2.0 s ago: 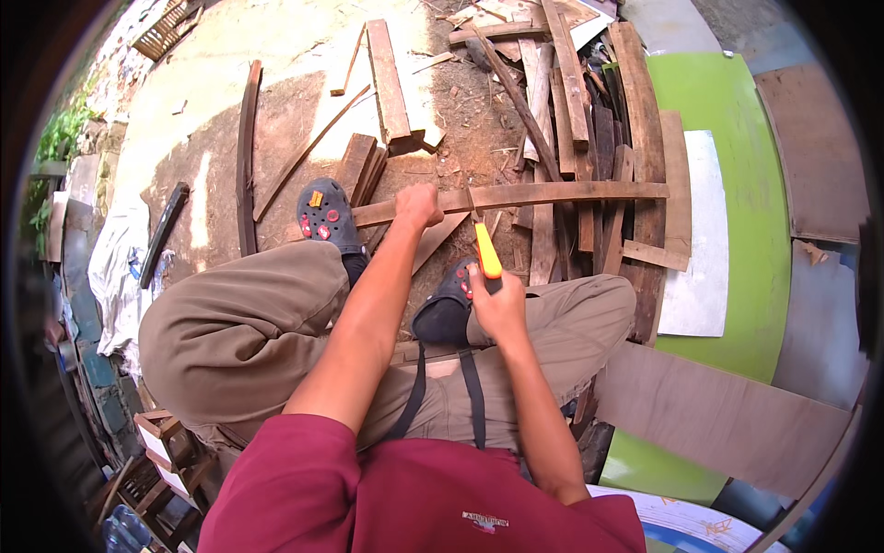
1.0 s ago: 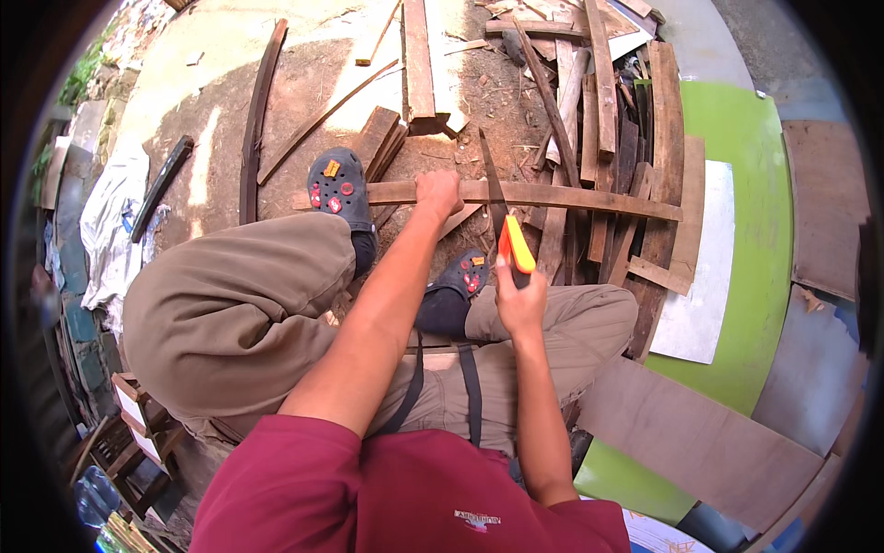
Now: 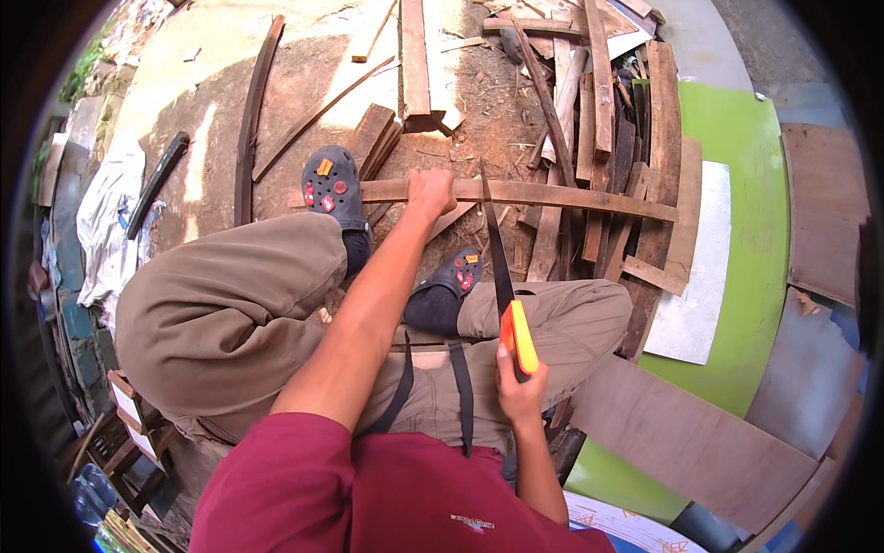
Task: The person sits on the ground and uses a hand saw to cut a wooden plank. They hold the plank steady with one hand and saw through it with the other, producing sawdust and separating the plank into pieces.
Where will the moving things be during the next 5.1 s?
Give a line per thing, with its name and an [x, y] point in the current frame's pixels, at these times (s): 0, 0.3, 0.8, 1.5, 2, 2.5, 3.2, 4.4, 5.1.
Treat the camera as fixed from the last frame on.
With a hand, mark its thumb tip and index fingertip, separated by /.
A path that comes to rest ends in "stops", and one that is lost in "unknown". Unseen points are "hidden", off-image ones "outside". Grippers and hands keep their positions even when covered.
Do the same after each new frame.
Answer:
hand saw with yellow-orange handle: [504, 290] [508, 198] [503, 266] [497, 199] [496, 243] [507, 298] [506, 299] [506, 270] [501, 275]
left hand: [441, 198]/[443, 190] [457, 201]/[455, 188] [448, 202]/[444, 188] [451, 207]/[449, 194] [446, 200]/[443, 190] [445, 201]/[442, 190] [444, 205]/[437, 191] [444, 208]/[439, 196] [448, 217]/[441, 202]
right hand: [499, 344]/[497, 349] [499, 225]/[498, 243] [498, 316]/[497, 322] [493, 246]/[493, 262] [492, 289]/[489, 299] [498, 346]/[497, 356] [500, 348]/[501, 364] [498, 316]/[499, 336] [492, 327]/[493, 341]

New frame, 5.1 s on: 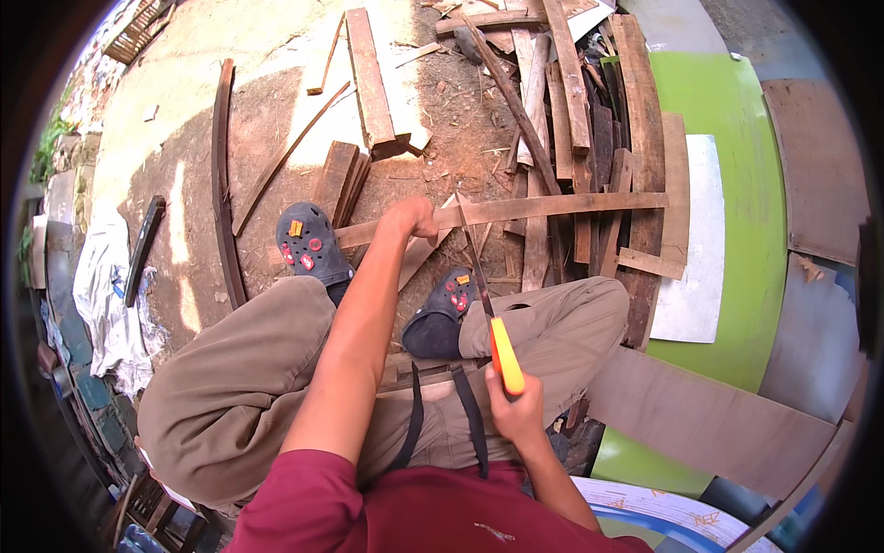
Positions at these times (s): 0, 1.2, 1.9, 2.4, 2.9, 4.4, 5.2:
hand saw with yellow-orange handle: [488, 304] [500, 312] [483, 243] [502, 311] [501, 305] [467, 204] [485, 269]
long light-brown wooden plank: [470, 213] [457, 222] [458, 225] [456, 225] [457, 222] [460, 213] [457, 215]
left hand: [429, 241]/[420, 226] [449, 240]/[429, 226] [449, 241]/[431, 228] [450, 243]/[429, 230] [449, 245]/[429, 235] [451, 234]/[428, 221] [446, 232]/[424, 221]
right hand: [486, 358]/[489, 371] [506, 372]/[502, 375] [494, 300]/[495, 314] [510, 369]/[507, 375] [505, 369]/[503, 374] [469, 264]/[471, 277] [487, 333]/[492, 344]

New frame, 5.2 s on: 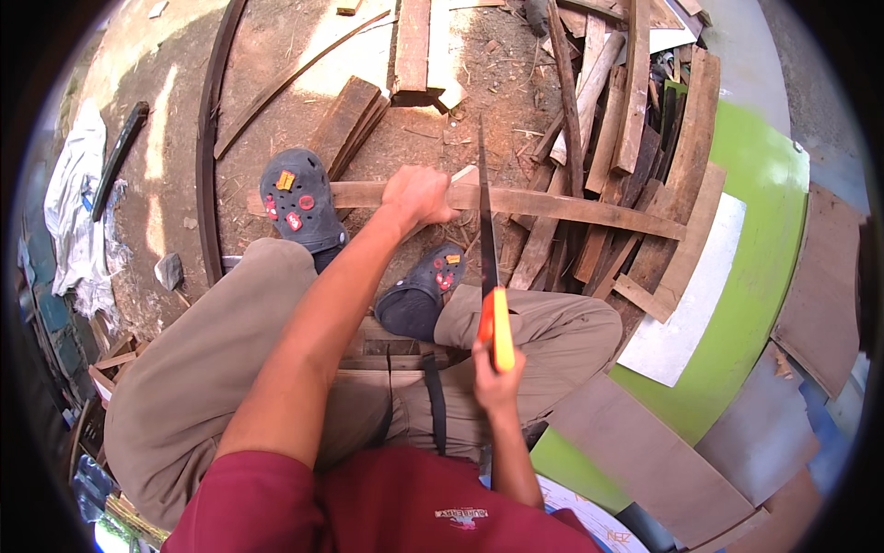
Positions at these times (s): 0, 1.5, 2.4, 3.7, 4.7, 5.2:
hand saw with yellow-orange handle: [490, 274] [494, 196] [491, 335] [539, 356] [538, 345] [526, 351]
long light-brown wooden plank: [472, 198] [486, 198] [482, 193] [510, 181] [502, 151] [517, 168]
left hand: [456, 214]/[434, 193] [456, 213]/[436, 190] [454, 211]/[434, 188] [452, 196]/[443, 163] [417, 167]/[429, 127] [410, 183]/[418, 151]
right hand: [475, 343]/[477, 355] [469, 269]/[469, 279] [474, 397]/[476, 403] [497, 420]/[496, 428] [492, 391]/[488, 396] [479, 396]/[481, 398]

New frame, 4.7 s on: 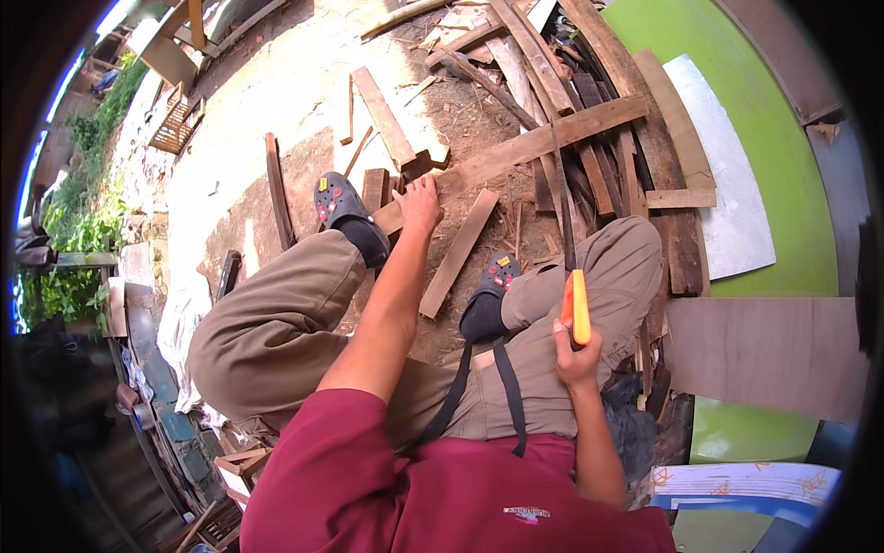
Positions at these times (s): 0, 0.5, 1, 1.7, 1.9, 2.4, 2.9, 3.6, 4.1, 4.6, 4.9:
hand saw with yellow-orange handle: [570, 260] [552, 261] [527, 259] [504, 244] [491, 221] [531, 267] [508, 237] [545, 275] [503, 227] [472, 192] [542, 265]
long light-brown wooden plank: [486, 165] [504, 168] [490, 186] [483, 195] [489, 198] [484, 205] stops
left hand: [439, 208]/[430, 178] [438, 220]/[434, 198] [448, 227]/[438, 203] [449, 196]/[444, 207] [445, 192]/[445, 210] [446, 200]/[448, 215] stops
right hand: [557, 324]/[559, 334] [539, 327]/[544, 330] [531, 319]/[542, 300] [529, 294]/[540, 282] [506, 258]/[521, 255] [550, 312]/[551, 306] [532, 283]/[534, 282] [567, 321]/[564, 321] [527, 270]/[530, 272] [489, 227]/[495, 235] [562, 314]/[564, 313]

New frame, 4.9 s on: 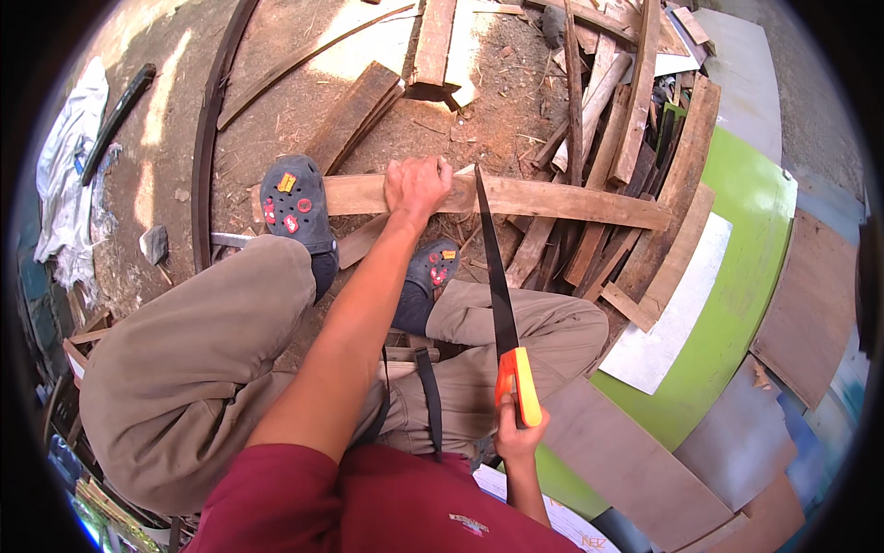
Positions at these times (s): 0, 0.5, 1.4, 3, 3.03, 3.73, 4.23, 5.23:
hand saw with yellow-orange handle: [504, 321] [493, 290] [557, 289] [517, 290] [513, 292] [512, 285] [497, 306] [475, 316]
long light-brown wooden plank: [470, 194] [470, 188] [512, 186] [491, 205] [487, 205] [483, 195] [488, 192] [475, 194]
left hand: [442, 162]/[432, 171] [437, 157]/[426, 170] [455, 188]/[442, 158] [427, 216]/[441, 171] [428, 215]/[443, 172] [417, 196]/[441, 167] [425, 194]/[443, 167] [425, 193]/[442, 168]
right hand: [501, 384]/[500, 380] [489, 358]/[488, 355] [514, 339]/[508, 340] [486, 341]/[489, 337] [485, 344]/[489, 339] [488, 341]/[491, 328] [476, 362]/[477, 347] [452, 371]/[458, 362]

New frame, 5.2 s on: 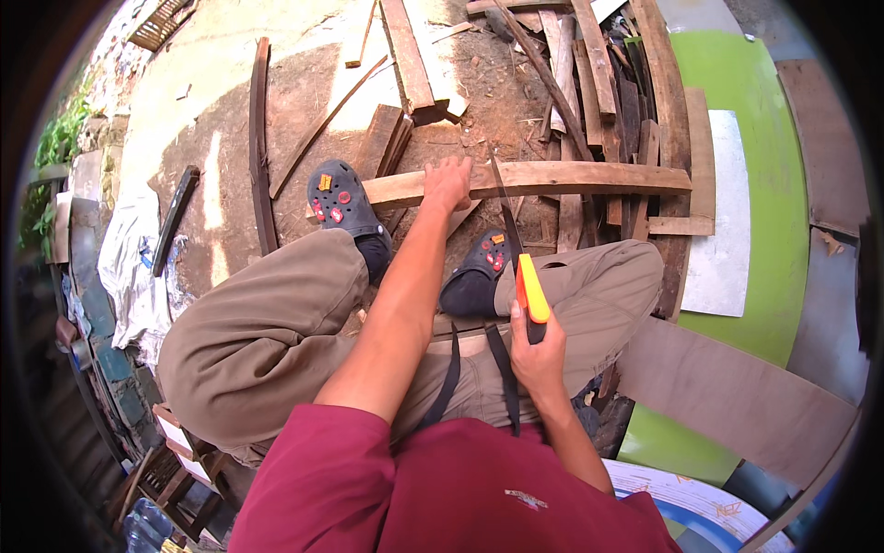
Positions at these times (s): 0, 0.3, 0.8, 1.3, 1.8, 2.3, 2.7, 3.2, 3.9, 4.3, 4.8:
hand saw with yellow-orange handle: [517, 252] [512, 217] [515, 239] [515, 219] [515, 196] [509, 175] [515, 170] [509, 161] [535, 215] [529, 207] [526, 223]
long light-brown wooden plank: [500, 178] [504, 178] [499, 179] [501, 179] [505, 181] [504, 180] [506, 180] [508, 183] [510, 182] [505, 181] [511, 196]
left hand: [458, 192]/[464, 167] [460, 195]/[467, 169] [459, 195]/[467, 168] [459, 195]/[468, 170] [462, 192]/[470, 171] [462, 193]/[471, 166] [465, 199]/[474, 172] [464, 194]/[473, 170] [477, 194]/[459, 161] [446, 171]/[428, 174] [448, 168]/[443, 179]
right hand: [512, 307]/[518, 303] [509, 265]/[514, 262] [518, 292]/[519, 285] [518, 270]/[518, 266] [519, 239]/[520, 241] [507, 205]/[509, 213] [516, 203]/[517, 215] [507, 189]/[509, 201] [521, 262]/[524, 262] [513, 253]/[517, 241] [526, 286]/[527, 291]

